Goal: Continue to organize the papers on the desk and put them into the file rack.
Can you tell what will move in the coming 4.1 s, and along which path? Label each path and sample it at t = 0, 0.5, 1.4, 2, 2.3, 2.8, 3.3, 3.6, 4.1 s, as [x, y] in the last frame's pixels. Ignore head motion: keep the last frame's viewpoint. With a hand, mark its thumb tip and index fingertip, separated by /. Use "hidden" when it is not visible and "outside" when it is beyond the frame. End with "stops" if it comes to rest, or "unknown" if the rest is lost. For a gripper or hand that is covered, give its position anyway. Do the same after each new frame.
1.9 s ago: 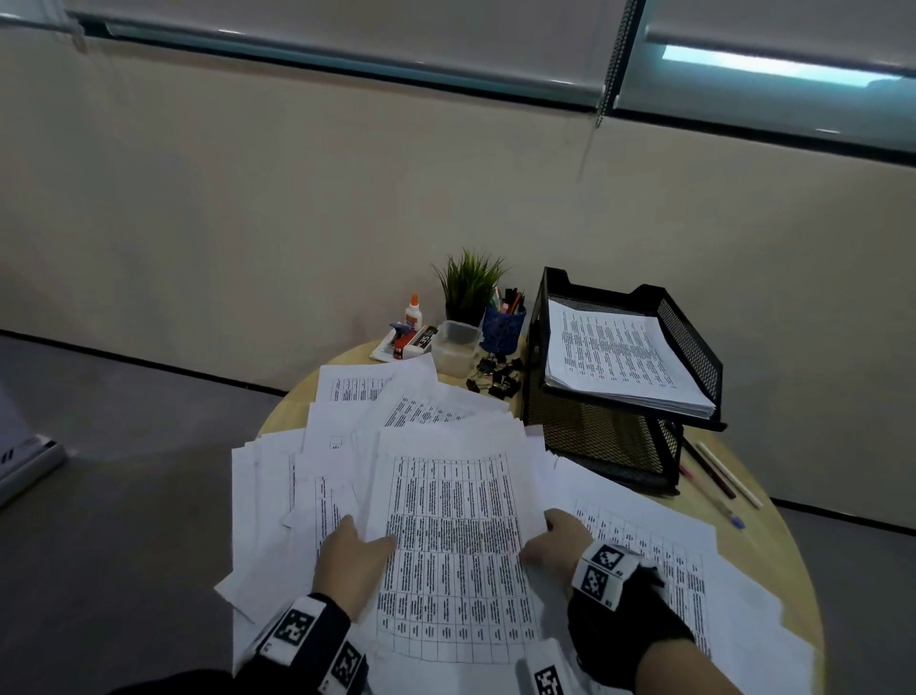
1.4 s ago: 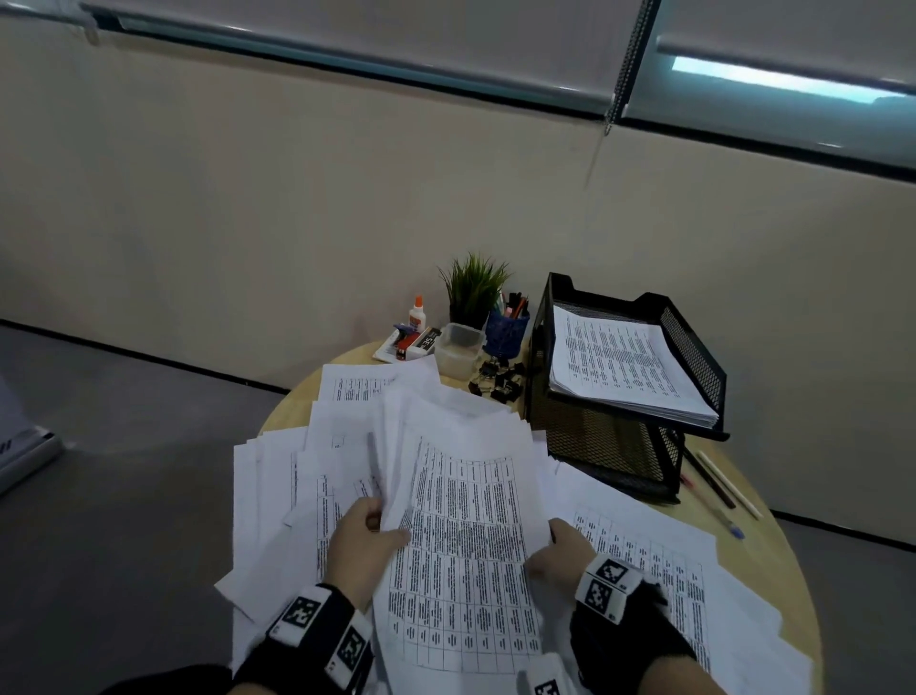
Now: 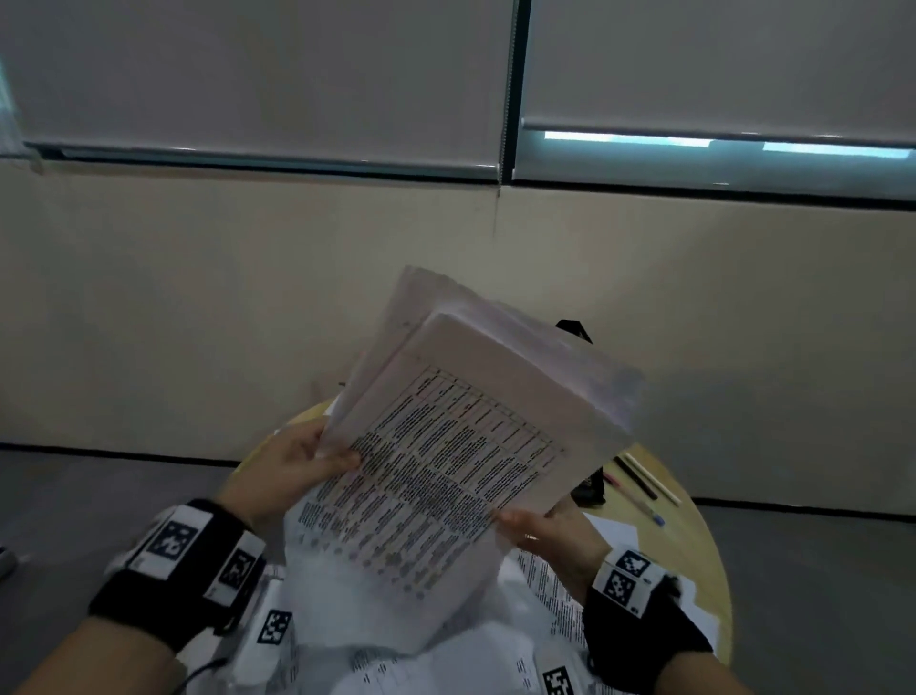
stack of printed papers: [444, 466] [452, 409] [465, 465] [468, 465] [467, 450] [467, 481] [468, 489] [469, 487] [475, 472]
left hand: [377, 454]/[373, 441] [374, 409]/[365, 377] [405, 425]/[396, 406] [390, 422]/[393, 410] [369, 409]/[390, 405] [376, 418]/[393, 412] [385, 341]/[379, 381] [396, 356]/[382, 360] [423, 440]/[417, 433]
right hand: [491, 518]/[502, 484] [512, 495]/[511, 460] [534, 444]/[538, 441] [549, 433]/[535, 431] [565, 417]/[532, 420] [567, 404]/[581, 332] [567, 395]/[548, 360] [574, 388]/[553, 370] [517, 478]/[522, 461]

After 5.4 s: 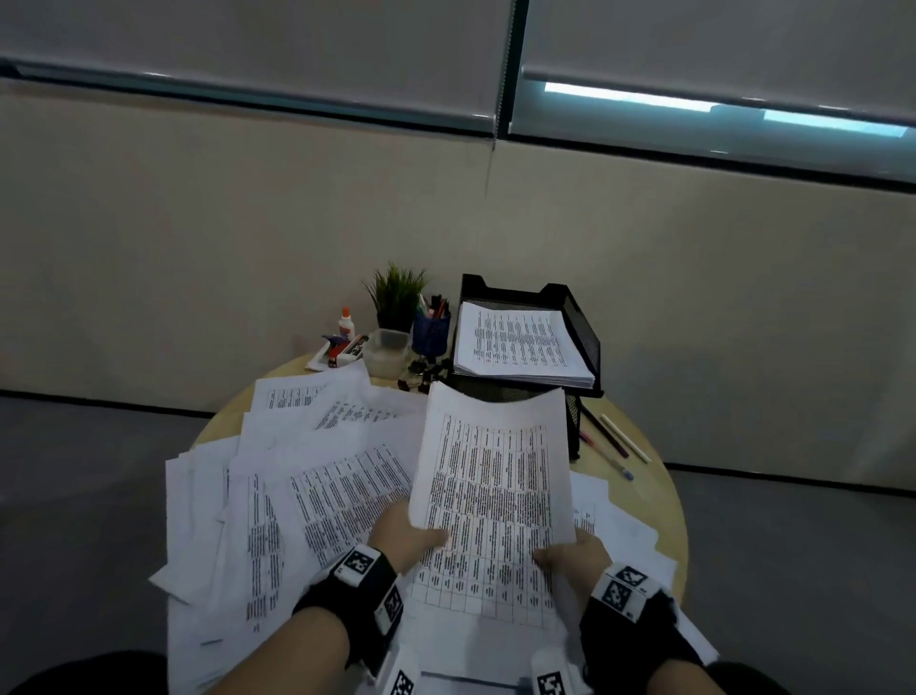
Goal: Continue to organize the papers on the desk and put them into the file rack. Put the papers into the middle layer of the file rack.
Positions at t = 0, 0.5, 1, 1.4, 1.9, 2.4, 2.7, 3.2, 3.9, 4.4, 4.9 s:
stack of printed papers: [490, 509] [511, 501] [514, 444] [514, 419] [512, 412] stops
stack of printed papers: [348, 502] [348, 502] [348, 502] [348, 502] [348, 502] [348, 502] [348, 502] [369, 521] [382, 524] [430, 548] [449, 561]
left hand: [449, 537]/[439, 518] [444, 570]/[461, 527] [456, 484]/[471, 468] [469, 430]/[453, 414] [469, 422]/[466, 414] [467, 486]/[462, 471] [449, 540]/[444, 520] [481, 641]/[442, 547] [447, 576]/[442, 574] [501, 680]/[493, 625] [338, 578]/[294, 562]
right hand: [540, 563]/[549, 552] [554, 536]/[563, 536] [566, 496]/[561, 478] [572, 463]/[562, 442] [563, 440]/[555, 435] [540, 474]/[542, 466] [526, 542]/[529, 525] [509, 591]/[517, 565] [523, 579]/[529, 565] [518, 598]/[516, 595] [551, 591]/[560, 603]

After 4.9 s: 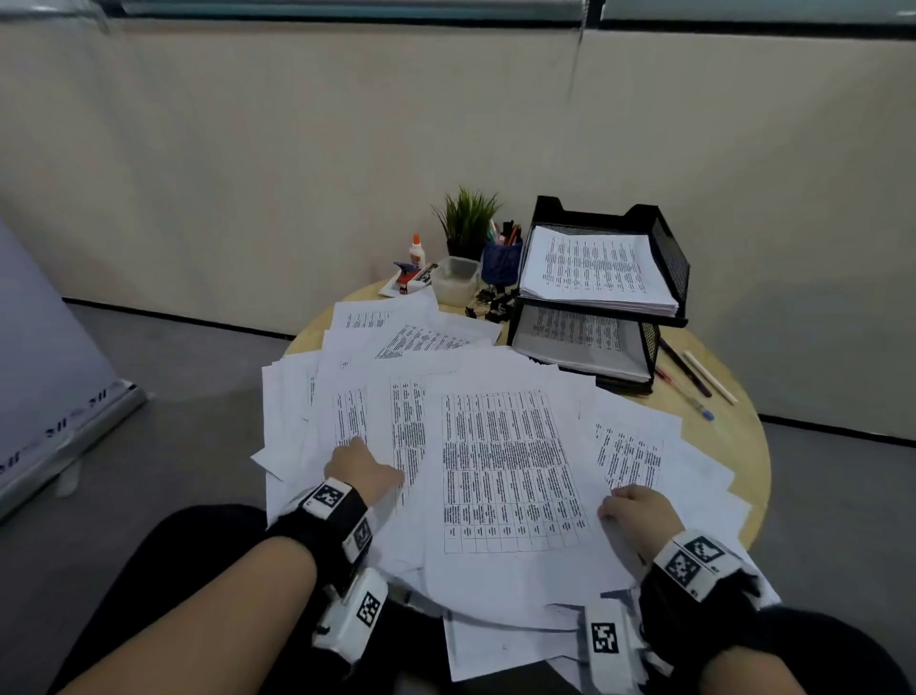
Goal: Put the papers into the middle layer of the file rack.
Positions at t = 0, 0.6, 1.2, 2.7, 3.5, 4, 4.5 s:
stack of printed papers: [504, 473] [517, 485] [538, 483] [604, 448] [581, 457] [565, 459] [568, 476]
left hand: [402, 476]/[366, 459] [396, 494]/[401, 488] [430, 495]/[437, 471] [413, 404]/[410, 407] [506, 423]/[504, 403] [563, 548]/[583, 519] [489, 469]/[464, 455]
right hand: [604, 512]/[612, 524] [604, 508]/[609, 501] [623, 533]/[623, 530] [669, 526]/[667, 512] [642, 529]/[639, 507] [653, 471]/[635, 487] [629, 517]/[639, 519]

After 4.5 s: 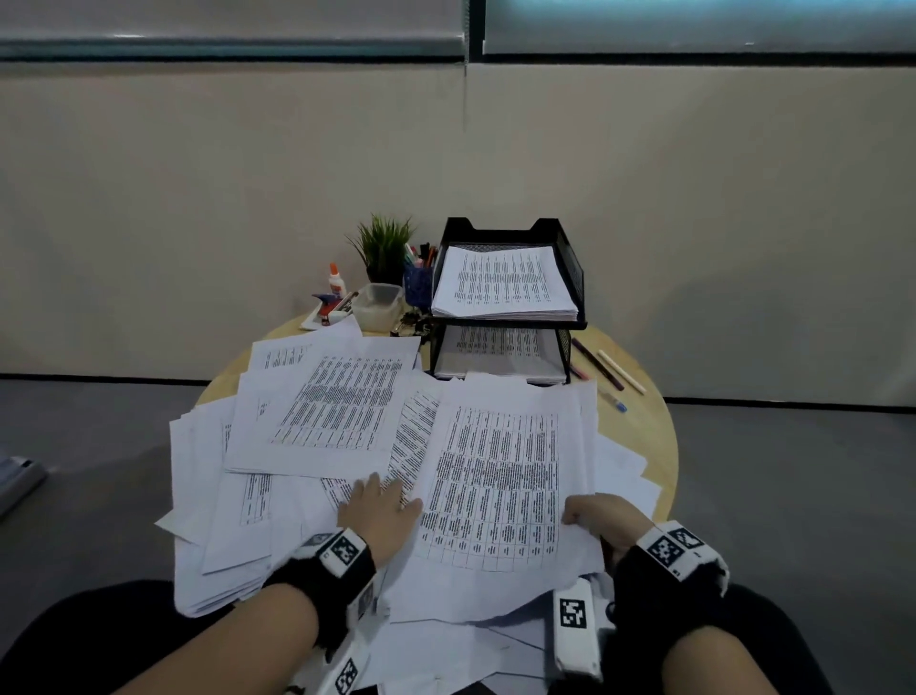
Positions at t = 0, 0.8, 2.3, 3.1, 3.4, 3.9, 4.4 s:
stack of printed papers: [494, 487] [522, 457] [482, 504] [496, 473] [469, 471] [478, 322] [459, 368]
left hand: [416, 494]/[393, 483] [395, 440]/[375, 458] [409, 457]/[383, 450] [423, 457]/[426, 471] [405, 433]/[401, 426] [412, 317]/[407, 304] [422, 339]/[402, 326]
right hand: [555, 518]/[563, 518] [583, 496]/[574, 480] [579, 525]/[580, 510] [553, 502]/[547, 484] [534, 496]/[528, 465] [533, 371]/[539, 348] [498, 361]/[511, 339]

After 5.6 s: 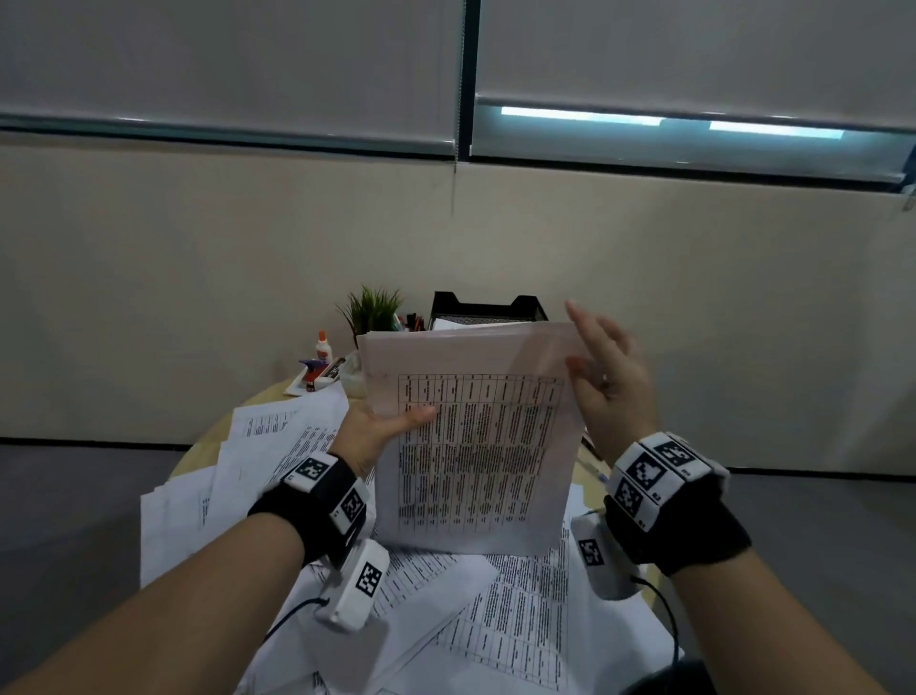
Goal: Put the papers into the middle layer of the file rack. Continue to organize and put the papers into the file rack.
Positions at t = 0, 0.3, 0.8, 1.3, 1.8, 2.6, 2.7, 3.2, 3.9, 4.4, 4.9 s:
stack of printed papers: [472, 444] [476, 446] [479, 427] [479, 428] [454, 515] [474, 484] [477, 470] [488, 433] [489, 425] stops
left hand: [442, 411]/[428, 390] [452, 408]/[439, 388] [445, 424]/[420, 411] [435, 497]/[409, 506] [437, 553]/[391, 537] [392, 551]/[415, 531] [401, 533]/[419, 512] [427, 460]/[431, 452] [430, 442]/[425, 443] [442, 526]/[431, 513] [452, 649]/[421, 548]
right hand: [570, 363]/[575, 299] [575, 351]/[569, 335] [520, 439]/[525, 425] [507, 497]/[518, 495] [499, 579]/[509, 572] [516, 520]/[519, 518] [534, 515]/[542, 504] [545, 480]/[536, 467] [531, 448]/[542, 447] [521, 522]/[534, 523] [534, 594]/[566, 575]

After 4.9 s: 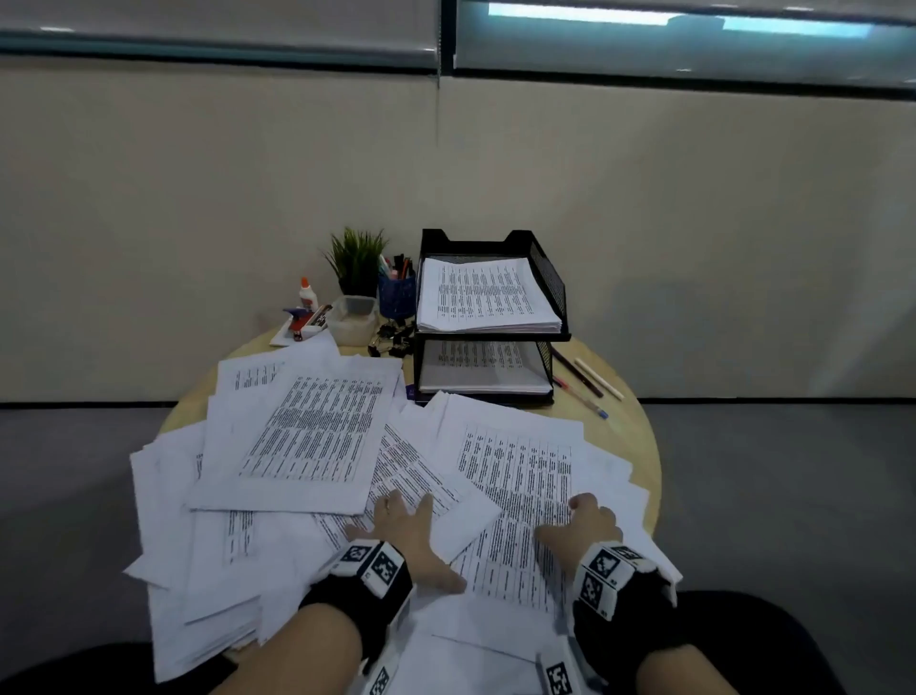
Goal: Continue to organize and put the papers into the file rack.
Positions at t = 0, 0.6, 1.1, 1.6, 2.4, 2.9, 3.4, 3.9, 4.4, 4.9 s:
bunch of printed papers: [512, 502] [505, 504] [503, 500] [495, 518] [558, 461] [519, 500] [513, 492] [478, 501] [500, 501] [499, 503]
printed paper sheet: [308, 430] [308, 430] [308, 430] [308, 430] [308, 430] [352, 427] [400, 473] [459, 516] hidden hidden
printed paper sheet: hidden hidden hidden hidden hidden hidden [322, 505] [322, 505] [343, 491] [342, 469]
left hand: [461, 583]/[424, 491] [441, 482]/[452, 489] [536, 564]/[543, 547] [471, 502]/[467, 476] [406, 494]/[400, 481] [371, 492]/[405, 432] [474, 534]/[487, 508] [518, 602]/[524, 580] [325, 535]/[233, 512] [270, 497]/[262, 488]
right hand: [539, 528]/[569, 508] [558, 525]/[560, 515] [563, 520]/[556, 519] [560, 535]/[557, 525] [636, 488]/[623, 477] [598, 520]/[591, 510] [565, 516]/[570, 526] [526, 562]/[534, 538] [577, 531]/[575, 510] [586, 532]/[580, 514]

